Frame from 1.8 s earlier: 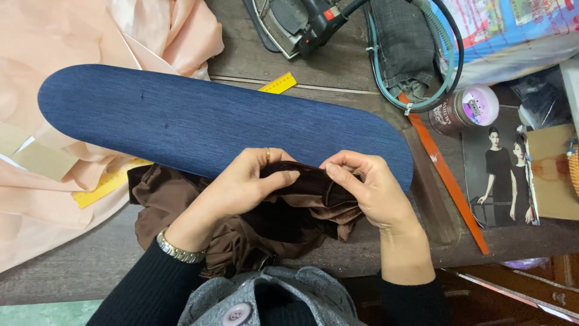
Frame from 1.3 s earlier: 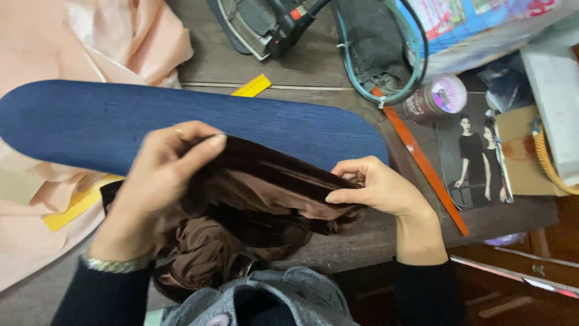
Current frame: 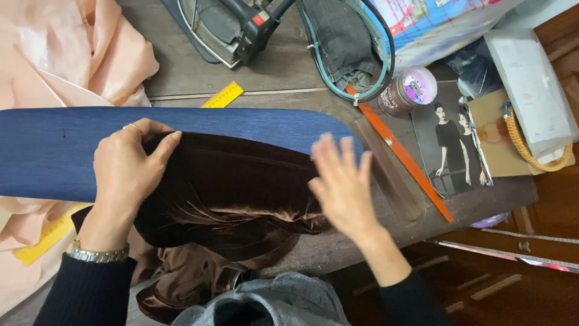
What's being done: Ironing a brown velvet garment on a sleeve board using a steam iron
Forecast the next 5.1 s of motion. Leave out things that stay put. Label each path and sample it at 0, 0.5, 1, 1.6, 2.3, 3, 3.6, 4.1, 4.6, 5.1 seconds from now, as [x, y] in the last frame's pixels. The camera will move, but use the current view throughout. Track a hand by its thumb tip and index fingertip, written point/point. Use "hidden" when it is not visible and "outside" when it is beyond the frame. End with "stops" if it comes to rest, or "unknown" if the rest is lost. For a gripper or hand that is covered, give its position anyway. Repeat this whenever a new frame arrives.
brown velvet garment: [231, 204] [230, 210] [192, 243] [233, 204] [188, 192] [185, 184] [181, 188] [234, 219] [216, 223] [218, 225]
steam iron with black handle: [230, 27] [230, 27] [230, 27] [230, 27] [230, 27] [230, 27] [226, 14] [384, 82] [372, 162] [362, 158]
left hand: [176, 135]/[170, 135] [171, 140]/[169, 144] [77, 188]/[81, 185] [149, 145]/[135, 137] [266, 168]/[276, 153] [283, 169]/[291, 145] [270, 160]/[269, 148] [255, 162]/[255, 158] [239, 159]/[240, 155] [238, 161]/[237, 163]
right hand: [314, 180]/[316, 142] [338, 195]/[341, 196] [342, 235]/[340, 232] [340, 158]/[347, 151] [310, 156]/[294, 156] [275, 4]/outside outside [373, 21]/[414, 85] [360, 155]/[373, 160] [353, 155]/[370, 156]

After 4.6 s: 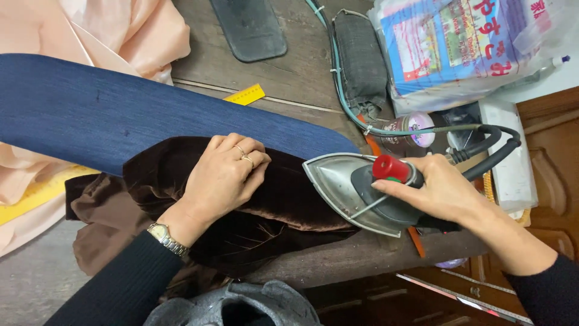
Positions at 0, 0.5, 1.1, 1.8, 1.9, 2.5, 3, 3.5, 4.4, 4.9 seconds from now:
brown velvet garment: [231, 222] [230, 224] [228, 224] [234, 218] [254, 208] [173, 164] [238, 213] [235, 219] [241, 239] [241, 237]
steam iron with black handle: [380, 192] [373, 186] [411, 194] [388, 143] [382, 113] [260, 16] [262, 31] stops
left hand: [266, 164]/[267, 160] [263, 165]/[261, 167] [267, 165]/[268, 162] [264, 164]/[264, 160] [263, 164]/[264, 159] [262, 151]/[263, 153] [264, 164]/[262, 160] [265, 173]/[264, 162] [269, 183]/[273, 184] [260, 174]/[260, 177]
right hand: [377, 185]/[386, 192] [371, 183]/[384, 187] [403, 176]/[439, 191] [385, 110]/[414, 135] [378, 70]/[398, 93] outside [339, 74]/[341, 81] [349, 212]/[355, 202] [346, 249]/[354, 229] [326, 281]/[321, 276]

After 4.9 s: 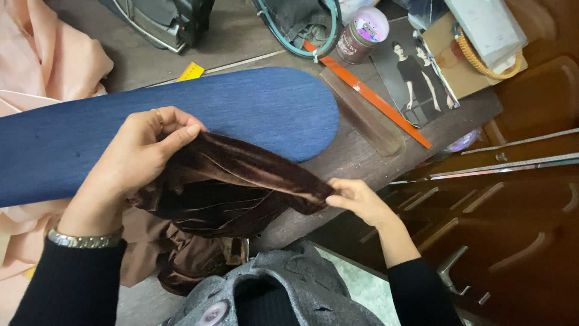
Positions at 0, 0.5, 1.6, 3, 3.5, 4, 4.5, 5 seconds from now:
brown velvet garment: [222, 195] [254, 208] [178, 172] [186, 175] [185, 171] [127, 200] [129, 220] [134, 217]
left hand: [198, 128]/[202, 133] [219, 208]/[220, 178] outside [199, 105]/[193, 96] [185, 90]/[201, 108] [189, 94]/[203, 134] [192, 116]/[209, 142] [197, 121]/[212, 140]
right hand: [326, 200]/[322, 199] [401, 157]/[389, 157] [385, 88]/[384, 81] [261, 94]/[262, 87] [229, 102]/[228, 109] [179, 134]/[208, 149] [160, 130]/[191, 145] [148, 114]/[184, 130]

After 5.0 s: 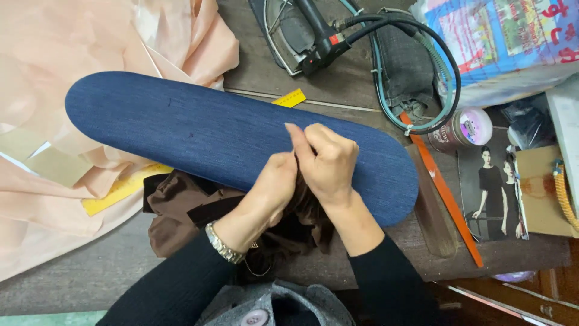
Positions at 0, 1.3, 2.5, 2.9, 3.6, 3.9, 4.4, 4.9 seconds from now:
brown velvet garment: [213, 210] [257, 208] [256, 208] [266, 200] [216, 202] [215, 201] [205, 199] [199, 197]
left hand: [294, 147]/[300, 170] [300, 162]/[300, 160] [302, 156]/[302, 152] [278, 141]/[273, 156] [286, 157]/[297, 168] [292, 159]/[301, 170] [287, 150]/[295, 164] [285, 140]/[282, 159]
right hand: [280, 138]/[299, 162] [332, 121]/[335, 168] [315, 157]/[312, 143] [350, 129]/[345, 130] [273, 125]/[297, 153] [271, 125]/[293, 150] [255, 137]/[278, 158] [255, 169]/[263, 175]

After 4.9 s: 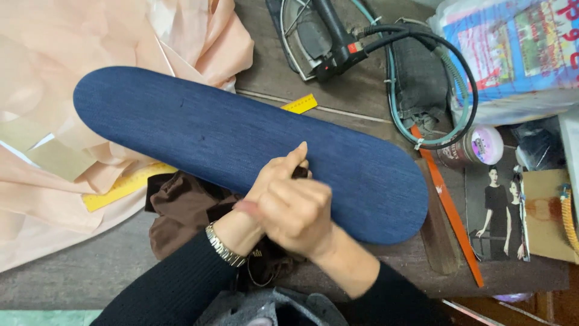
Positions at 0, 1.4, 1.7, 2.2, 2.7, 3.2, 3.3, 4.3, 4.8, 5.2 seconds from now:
brown velvet garment: [208, 210] [266, 214] [266, 216] [267, 220] [266, 221] [265, 221] [265, 221] [265, 222] [277, 223] [279, 222]
left hand: [297, 153]/[293, 172] [302, 155]/[305, 158] [300, 156]/[301, 164] [315, 179]/[316, 151] [313, 165]/[314, 156] [313, 172]/[314, 159] [313, 173]/[314, 162] [315, 163]/[318, 158] [265, 201]/[258, 199] [287, 123]/[295, 134]
right hand: [271, 188]/[277, 193] [360, 138]/[350, 179] [348, 148]/[341, 172] [329, 165]/[327, 150] [326, 170]/[324, 157] [322, 175]/[324, 164] [323, 174]/[326, 165] [319, 171]/[315, 150] [371, 164]/[369, 162] [339, 156]/[333, 165]

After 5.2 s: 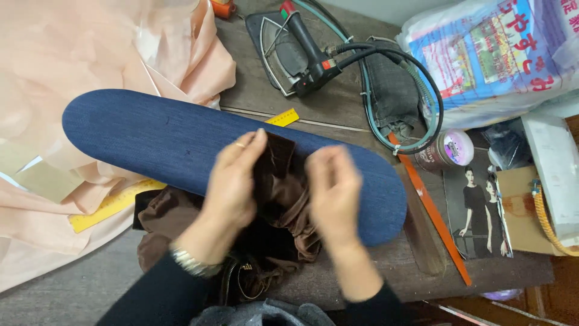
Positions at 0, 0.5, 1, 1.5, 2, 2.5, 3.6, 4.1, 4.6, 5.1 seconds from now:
brown velvet garment: [262, 226] [204, 225] [195, 226] [274, 237] [263, 211] [263, 210] [262, 234] [270, 245] [271, 249] [275, 245]
left hand: [265, 133]/[273, 143] [288, 162]/[299, 176] [284, 167]/[295, 180] [279, 155]/[292, 181] [242, 131]/[248, 151] [257, 147]/[257, 150] [243, 220]/[244, 218] [307, 218]/[312, 203] [316, 199]/[322, 168] [277, 230]/[269, 233]
right hand: [315, 161]/[310, 169] [262, 161]/[278, 185] [243, 186]/[261, 206] [289, 144]/[306, 167] [342, 144]/[334, 170] [348, 144]/[341, 177] [365, 155]/[357, 158] [370, 162]/[364, 161] [348, 171]/[342, 172] [391, 154]/[384, 156]

